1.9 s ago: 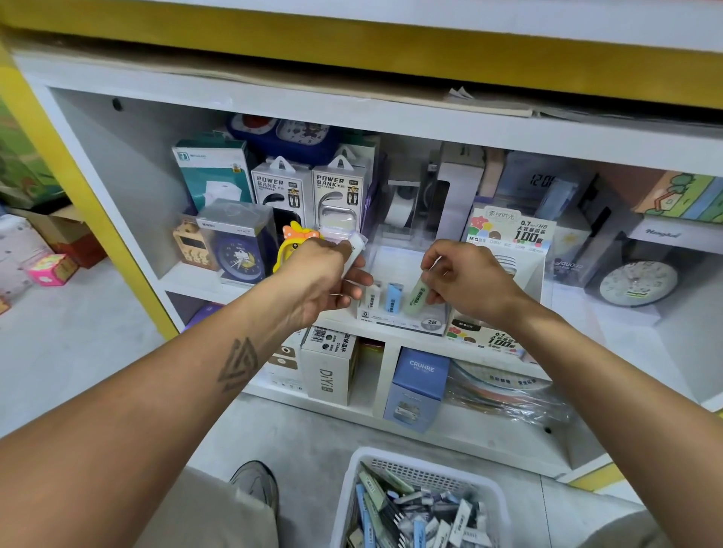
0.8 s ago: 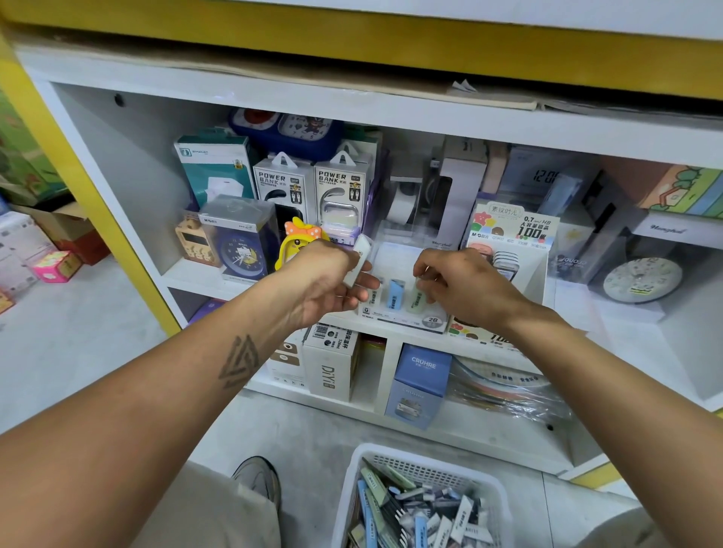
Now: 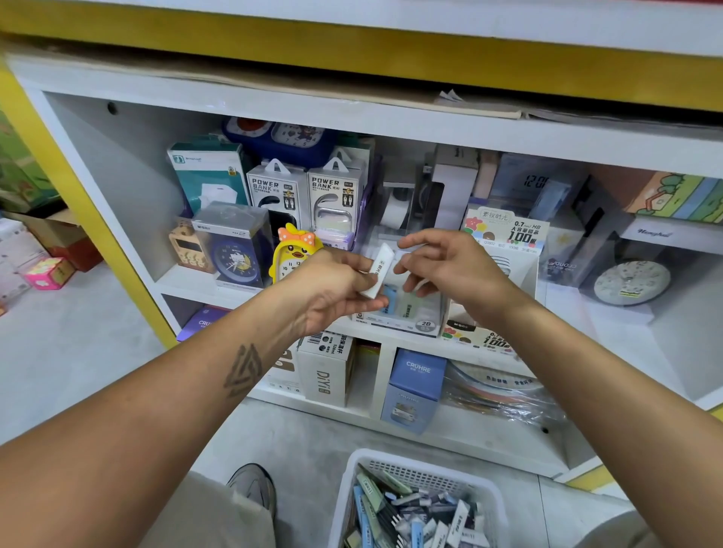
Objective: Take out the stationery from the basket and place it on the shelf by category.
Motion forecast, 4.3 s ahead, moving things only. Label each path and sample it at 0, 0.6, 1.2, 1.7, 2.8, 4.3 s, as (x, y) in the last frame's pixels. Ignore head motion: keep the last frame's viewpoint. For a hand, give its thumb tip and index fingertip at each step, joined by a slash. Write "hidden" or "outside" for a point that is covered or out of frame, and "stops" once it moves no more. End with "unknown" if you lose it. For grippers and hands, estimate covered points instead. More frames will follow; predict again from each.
white pencil lead case: (380, 270) (391, 260) (375, 283) (369, 293) (360, 278) (360, 278)
left hand: (371, 284)/(374, 275) (337, 286)/(352, 276) (326, 311)/(368, 273) (328, 310)/(371, 276) (383, 539)/(381, 522) (390, 547)/(405, 501)
right hand: (404, 259)/(399, 249) (406, 248)/(406, 244) (380, 272)/(380, 263) (381, 275)/(366, 275) outside/(446, 532) outside/(454, 538)

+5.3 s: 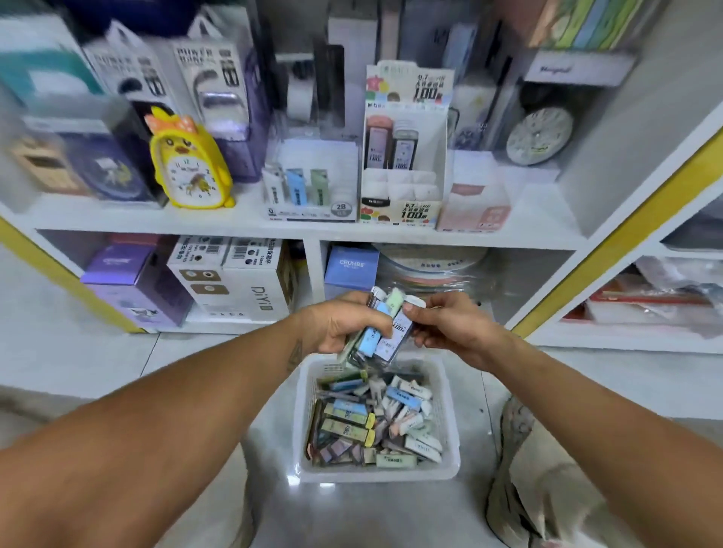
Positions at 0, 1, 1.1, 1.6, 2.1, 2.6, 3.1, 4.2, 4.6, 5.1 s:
bunch of assorted pencil lead cases: (374, 330) (357, 183) (357, 179) (366, 164) (336, 159) (336, 159) (339, 165) (346, 170) (254, 144) (226, 167)
black lead case with white label: (396, 330) (423, 146) (410, 145) (385, 120) (415, 124) (409, 152) (403, 158) hidden hidden hidden
black lead case with white label: hidden (395, 206) (393, 206) (404, 177) (378, 348) stops
green pencil lead case: hidden hidden hidden hidden hidden hidden hidden (391, 144) (350, 160) (320, 171)
black lead case with white label: hidden hidden hidden hidden hidden hidden hidden (368, 160) (270, 134) (246, 159)
blue pencil lead case: (373, 333) (359, 177) (358, 176) (357, 150) (337, 155) (336, 157) (339, 163) (345, 168) (253, 146) (229, 168)
left hand: (387, 336)/(399, 322) (381, 169)/(385, 163) (380, 165)/(386, 161) (386, 122)/(391, 126) (354, 143)/(350, 135) (357, 150)/(350, 139) (360, 154)/(356, 141) (364, 161)/(367, 150) (273, 144)/(270, 128) (248, 167)/(241, 154)
right hand: (402, 308)/(411, 317) (436, 118)/(433, 118) (425, 115)/(423, 120) (405, 96)/(402, 101) (439, 95)/(436, 91) (420, 132)/(415, 115) (422, 126)/(408, 114) (405, 127)/(405, 126) (365, 142)/(358, 127) (328, 159)/(323, 150)

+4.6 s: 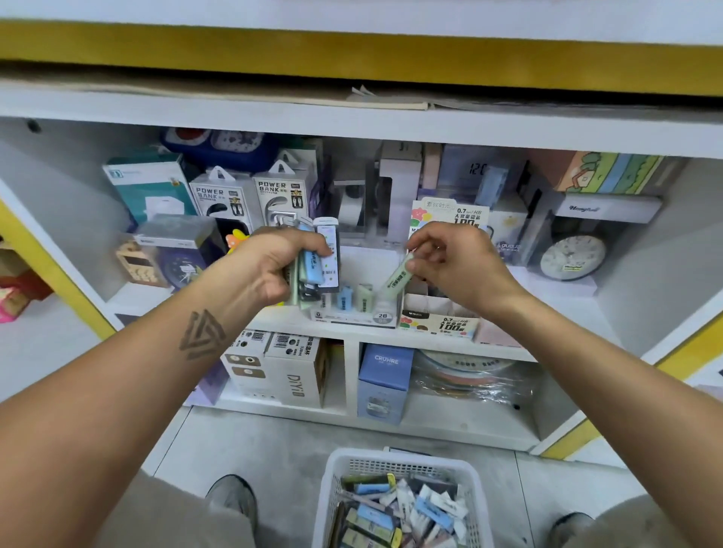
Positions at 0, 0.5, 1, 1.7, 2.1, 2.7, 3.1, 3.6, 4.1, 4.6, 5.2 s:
bunch of assorted pencil lead cases: (313, 262) (287, 281) (302, 284) (373, 284) (387, 298) (409, 301) (401, 302) (401, 300) (415, 297) (405, 300) (400, 301)
green pencil lead case: (396, 279) (366, 284) stops
black lead case with white label: (328, 254) (305, 274) (323, 279) (459, 267) (452, 266) hidden hidden hidden hidden hidden hidden
black lead case with white label: hidden hidden hidden hidden hidden (420, 293) (463, 259) (453, 266) hidden hidden hidden
black lead case with white label: hidden hidden hidden hidden hidden hidden hidden (406, 304) (424, 294) (455, 269) (448, 282)
blue pencil lead case: (312, 263) (287, 282) (301, 288) (376, 279) (391, 292) (407, 298) (403, 293) (402, 291) (413, 294) (400, 294) (401, 295)
left hand: (329, 263)/(328, 248) (306, 281)/(301, 270) (322, 286)/(325, 274) (390, 273)/(389, 265) (403, 289)/(408, 278) (430, 297)/(448, 285) (418, 293)/(430, 284) (417, 291)/(430, 282) (423, 291)/(440, 278) (409, 290)/(421, 278) (409, 292)/(415, 279)
right hand: (411, 263)/(405, 251) (375, 272)/(371, 265) (383, 269)/(363, 259) (470, 240)/(471, 230) (467, 245)/(467, 237) (431, 266)/(433, 267) (487, 233)/(489, 230) (466, 247)/(471, 239) (434, 258)/(443, 260) (478, 239)/(481, 232) (464, 257)/(462, 251)

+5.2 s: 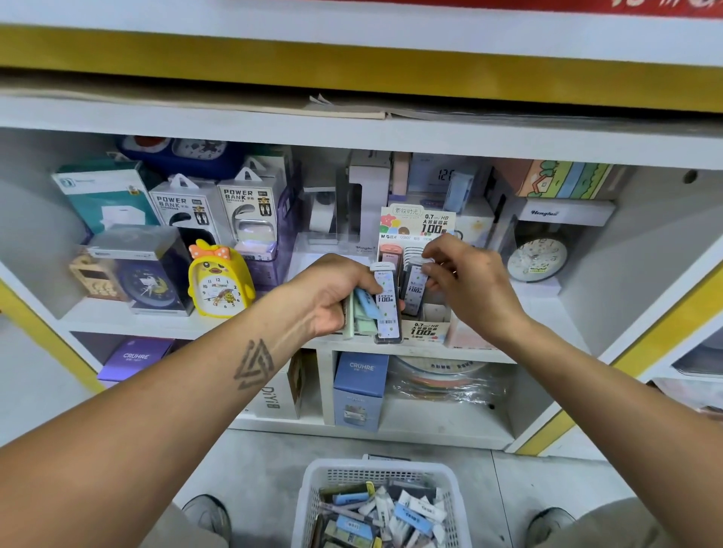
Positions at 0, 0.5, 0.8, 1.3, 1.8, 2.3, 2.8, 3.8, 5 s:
bunch of assorted pencil lead cases: (368, 308) (369, 310) (372, 313) (359, 301) (360, 305) (287, 269) (258, 281) (264, 288) (248, 295)
black lead case with white label: (386, 303) (390, 304) (396, 306) (418, 295) (412, 304) stops
blue pencil lead case: (368, 303) (371, 306) (378, 308) (365, 286) (385, 293) (371, 271) (328, 263) (311, 294) (311, 294)
green pencil lead case: hidden hidden hidden hidden hidden hidden (266, 276) (273, 280) (324, 265)
left hand: (377, 299)/(382, 286) (382, 302)/(386, 286) (392, 300)/(395, 282) (379, 273)/(379, 277) (378, 283)/(386, 270) (297, 241)/(302, 239) (257, 270)/(268, 254) (270, 281)/(282, 257) (259, 283)/(263, 262)
right hand: (430, 262)/(428, 256) (442, 267)/(423, 260) (409, 268)/(409, 260) (431, 276)/(426, 267) (383, 278)/(381, 257) (387, 252)/(392, 247) (351, 252)/(347, 247) (307, 261)/(299, 256) (343, 250)/(335, 243)

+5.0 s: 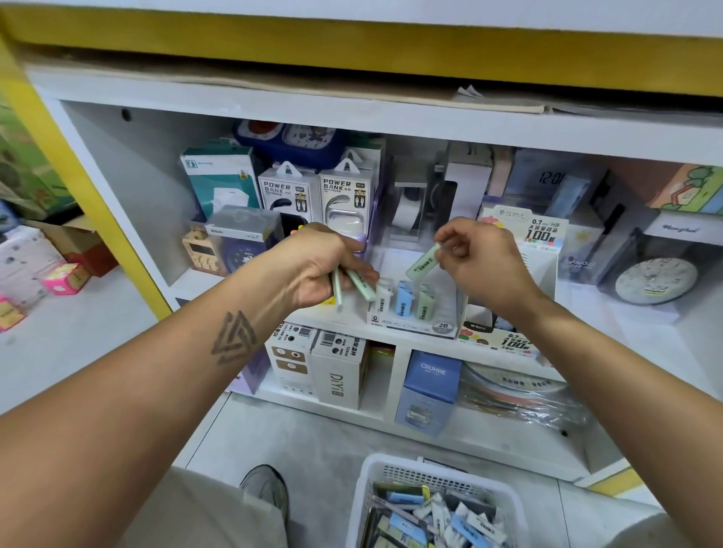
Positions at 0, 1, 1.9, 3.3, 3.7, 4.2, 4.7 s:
bunch of assorted pencil lead cases: (349, 285) (375, 283) hidden hidden hidden hidden hidden
green pencil lead case: (425, 263) (428, 287) stops
green pencil lead case: (360, 284) (388, 280) (445, 256) (429, 279) (432, 280) stops
green pencil lead case: (337, 287) (359, 291) (381, 290) (377, 272) (389, 274) (396, 273) (424, 253)
left hand: (361, 275)/(366, 254) (390, 260)/(395, 251) (378, 274)/(388, 255) (377, 268)/(392, 252) (383, 280)/(395, 256) (386, 279)/(392, 259) (398, 260)/(404, 255)
right hand: (442, 249)/(436, 241) (429, 267)/(417, 263) (464, 237)/(460, 239) (439, 266)/(436, 268) (450, 264)/(438, 269) (430, 269)/(411, 246) (443, 247)/(442, 237)

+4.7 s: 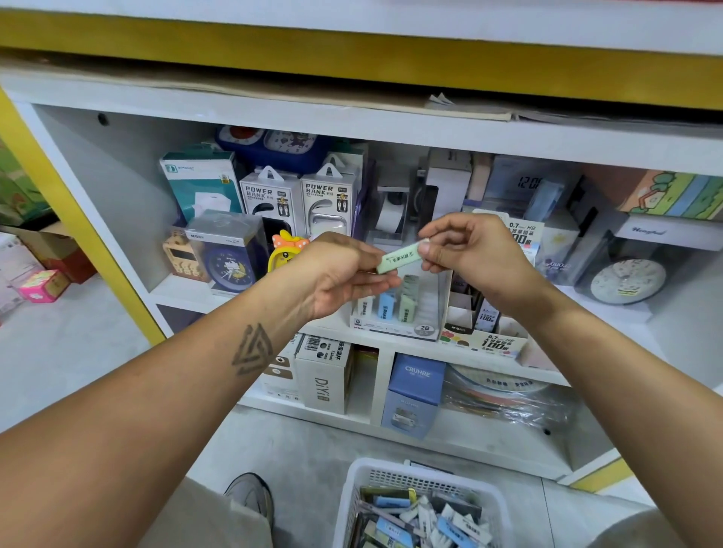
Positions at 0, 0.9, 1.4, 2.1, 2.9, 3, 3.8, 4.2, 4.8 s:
white plastic basket of stationery: (424, 517) (424, 517) (424, 517) outside outside stops
black lead case with white label: (427, 467) (427, 467) hidden hidden (427, 468) (423, 468) (409, 540) hidden hidden
green pencil lead case: (403, 256) (409, 279) (414, 283) (414, 283) hidden hidden hidden hidden hidden
left hand: (378, 264)/(384, 258) (373, 316)/(406, 280) (371, 313)/(400, 294) (394, 499)/(401, 475) (392, 487)/(385, 486) (391, 486)/(385, 472) (422, 506)/(423, 526) outside outside
right hand: (422, 250)/(421, 241) (420, 262)/(409, 261) (430, 270)/(410, 260) (456, 509)/(446, 464) (441, 483)/(439, 472) (437, 482)/(435, 460) outside/(425, 545) outside outside

